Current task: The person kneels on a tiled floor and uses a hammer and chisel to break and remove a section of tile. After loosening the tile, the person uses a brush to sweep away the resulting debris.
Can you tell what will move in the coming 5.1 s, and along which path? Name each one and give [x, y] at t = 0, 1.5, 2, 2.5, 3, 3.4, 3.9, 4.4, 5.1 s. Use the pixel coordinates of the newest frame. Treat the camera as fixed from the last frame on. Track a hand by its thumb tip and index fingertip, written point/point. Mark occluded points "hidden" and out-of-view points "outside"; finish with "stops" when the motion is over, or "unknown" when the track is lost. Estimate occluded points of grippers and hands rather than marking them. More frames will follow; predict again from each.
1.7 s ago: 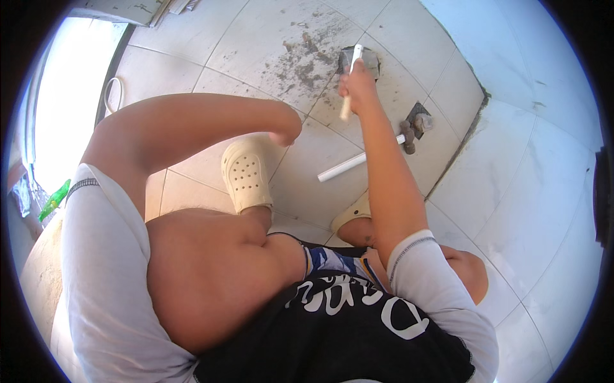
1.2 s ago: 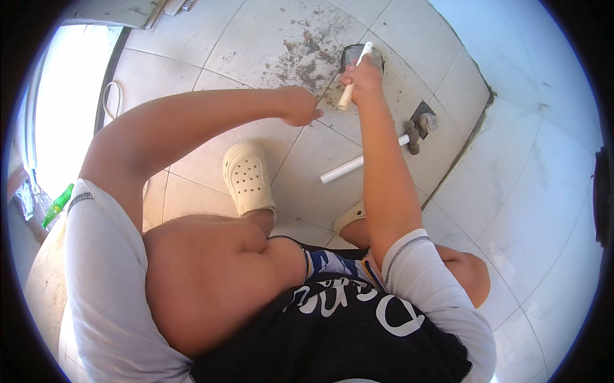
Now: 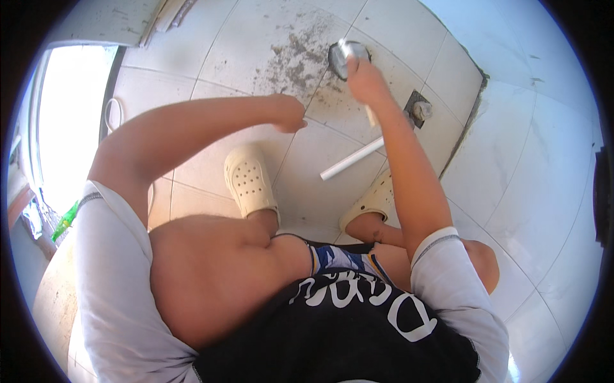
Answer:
chisel with short cream pipe handle: [358, 82] [353, 78] [354, 77] [369, 87] [363, 102] [370, 106] [368, 109] [336, 110] [338, 114]
left hand: [305, 126]/[288, 121] [287, 134]/[271, 128] [287, 134]/[271, 128] [285, 133]/[270, 127] [278, 135]/[263, 129] [281, 132]/[267, 126] [282, 132]/[265, 124] [276, 128]/[260, 121] [276, 129]/[260, 121]
right hand: [346, 57]/[351, 69] [342, 63]/[350, 72] [342, 63]/[349, 72] [356, 75]/[363, 87] [360, 92]/[364, 101] [374, 84]/[369, 95] [372, 85]/[363, 97] [350, 86]/[341, 100] [348, 89]/[344, 101]

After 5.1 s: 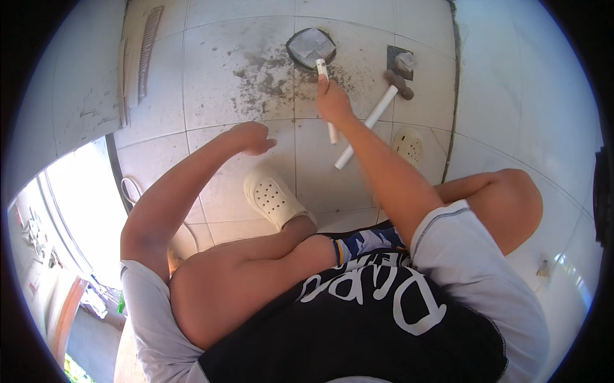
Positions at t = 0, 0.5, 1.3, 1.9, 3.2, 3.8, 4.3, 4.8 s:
chisel with short cream pipe handle: [327, 101] [361, 73] [341, 99] [353, 80] [358, 72] [327, 102] [327, 99] [330, 87]
ball-peen hammer with white handle: [372, 118] [372, 118] [372, 118] [372, 118] [372, 118] [372, 118] [379, 116] [409, 121]
right hand: [324, 75]/[327, 87] [350, 57]/[354, 70] [337, 70]/[328, 95] [339, 58]/[346, 75] [341, 56]/[353, 74] [331, 77]/[319, 94] [378, 102]/[388, 113] [400, 86]/[402, 98]

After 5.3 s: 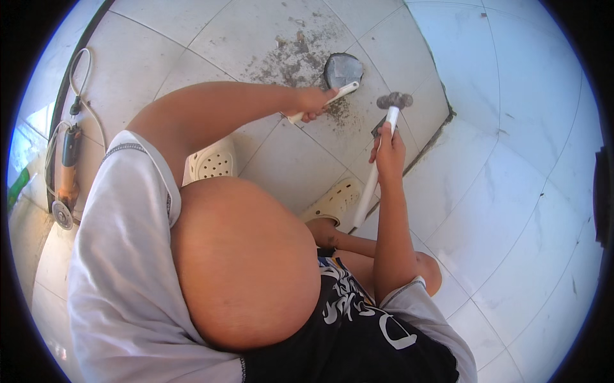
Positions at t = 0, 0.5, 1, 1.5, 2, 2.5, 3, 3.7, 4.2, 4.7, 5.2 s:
chisel with short cream pipe handle: [324, 101] [319, 99] [320, 104] [340, 111] [339, 117] [338, 114] [340, 113] [339, 112] [340, 121] [343, 115] [345, 117]
ball-peen hammer with white handle: [381, 153] [369, 134] [368, 142] [376, 163] [383, 157] [382, 153] [381, 143] [371, 146] [371, 155] [373, 158] [379, 144]
left hand: [339, 91]/[323, 111] [339, 88]/[321, 107] [336, 108]/[314, 106] [349, 106]/[338, 120] [346, 117]/[341, 115] [355, 106]/[333, 126] [353, 99]/[344, 122] [355, 101]/[341, 123] [356, 122]/[349, 117] [357, 102]/[346, 125] [358, 102]/[351, 124]
right hand: [386, 124]/[378, 137] [364, 102]/[368, 114] [365, 112]/[366, 124] [382, 134]/[372, 144] [388, 128]/[378, 137] [387, 126]/[377, 135] [385, 117]/[375, 130] [376, 115]/[370, 129] [378, 124]/[369, 132] [381, 127]/[372, 138] [383, 115]/[375, 128]

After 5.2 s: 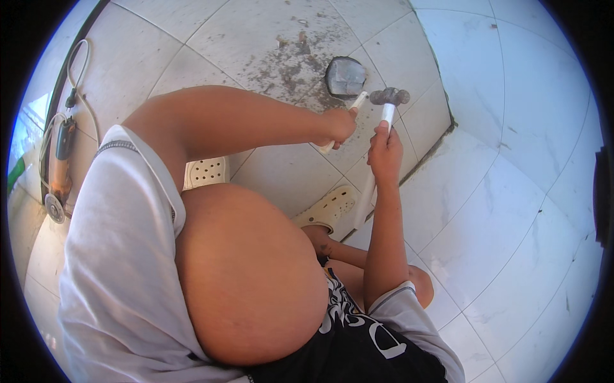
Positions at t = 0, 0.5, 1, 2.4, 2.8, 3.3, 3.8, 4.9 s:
chisel with short cream pipe handle: [344, 123] [342, 119] [342, 119] [338, 109] [336, 111] [331, 111] [304, 105] [299, 90]
ball-peen hammer with white handle: [378, 153] [380, 149] [376, 147] [378, 190] [398, 201] [399, 203] [434, 211] [360, 175]
left hand: [359, 108]/[350, 130] [355, 104]/[347, 130] [352, 104]/[345, 129] [350, 110]/[329, 112] [350, 112]/[328, 116] [347, 109]/[324, 117] [324, 100]/[293, 111] [315, 95]/[283, 91]
right hand: [383, 123]/[375, 136] [387, 116]/[377, 131] [379, 115]/[371, 127] [386, 161]/[373, 170] [405, 175]/[389, 184] [407, 178]/[391, 187] [434, 187]/[422, 198] [363, 152]/[353, 151]

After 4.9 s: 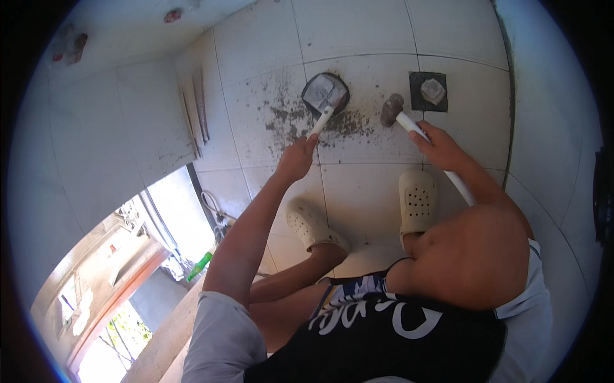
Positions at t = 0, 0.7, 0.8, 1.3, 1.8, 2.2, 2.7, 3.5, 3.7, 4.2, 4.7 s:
chisel with short cream pipe handle: [312, 136] [320, 108] [319, 107] [319, 103] [322, 102] [310, 113] [312, 100] [316, 102] [292, 102] [309, 100] [312, 100]
ball-peen hammer with white handle: [436, 153] [431, 153] [431, 153] [395, 80] [378, 72] [400, 75] [386, 73] [371, 60] [388, 62] [395, 72] [345, 48]
left hand: [319, 131]/[309, 143] [320, 96]/[324, 115] [320, 95]/[323, 114] [320, 87]/[325, 114] [323, 89]/[322, 109] [313, 97]/[314, 122] [313, 80]/[321, 103] [322, 80]/[325, 101] [295, 79]/[298, 102] [306, 79]/[317, 99] [308, 76]/[317, 95]
right hand: [411, 131]/[413, 132] [404, 129]/[404, 129] [404, 130]/[404, 129] [354, 68]/[363, 65] [335, 65]/[347, 61] [356, 58]/[366, 59] [341, 61]/[349, 56] [331, 57]/[341, 52] [343, 52]/[352, 47] [348, 58]/[356, 55] [307, 57]/[312, 49]

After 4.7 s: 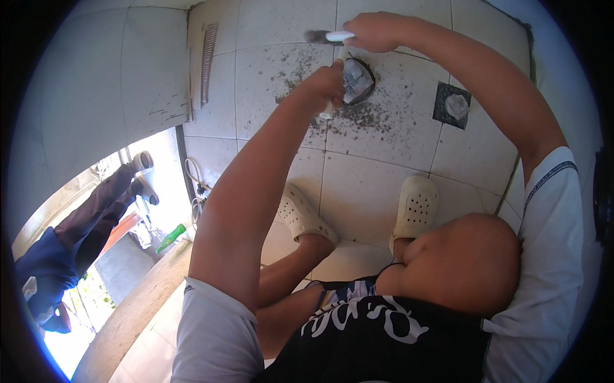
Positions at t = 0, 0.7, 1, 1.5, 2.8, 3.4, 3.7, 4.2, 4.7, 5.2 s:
chisel with short cream pipe handle: [335, 82] [331, 83] [330, 81] [324, 80] [350, 97] [357, 97] [355, 106] [358, 105] [349, 97] [328, 124]
ball-peen hammer with white handle: [384, 40] [377, 36] [372, 34] [438, 63] [452, 94] [451, 93] [456, 100] [456, 100] [462, 108] [466, 113]
left hand: [337, 57]/[341, 79] [334, 61]/[339, 82] [331, 61]/[335, 82] [341, 74]/[327, 72] [359, 90]/[343, 91] [365, 89]/[352, 96] [365, 98]/[351, 105] [368, 104]/[352, 103] [360, 92]/[343, 95] [337, 128]/[322, 126]
right hand: [343, 38]/[349, 32] [337, 33]/[340, 29] [331, 33]/[336, 27] [399, 35]/[404, 30] [423, 57]/[423, 57] [425, 56]/[424, 60] [433, 68]/[432, 70] [435, 66]/[433, 72] [440, 75]/[436, 76] [445, 81]/[441, 80]

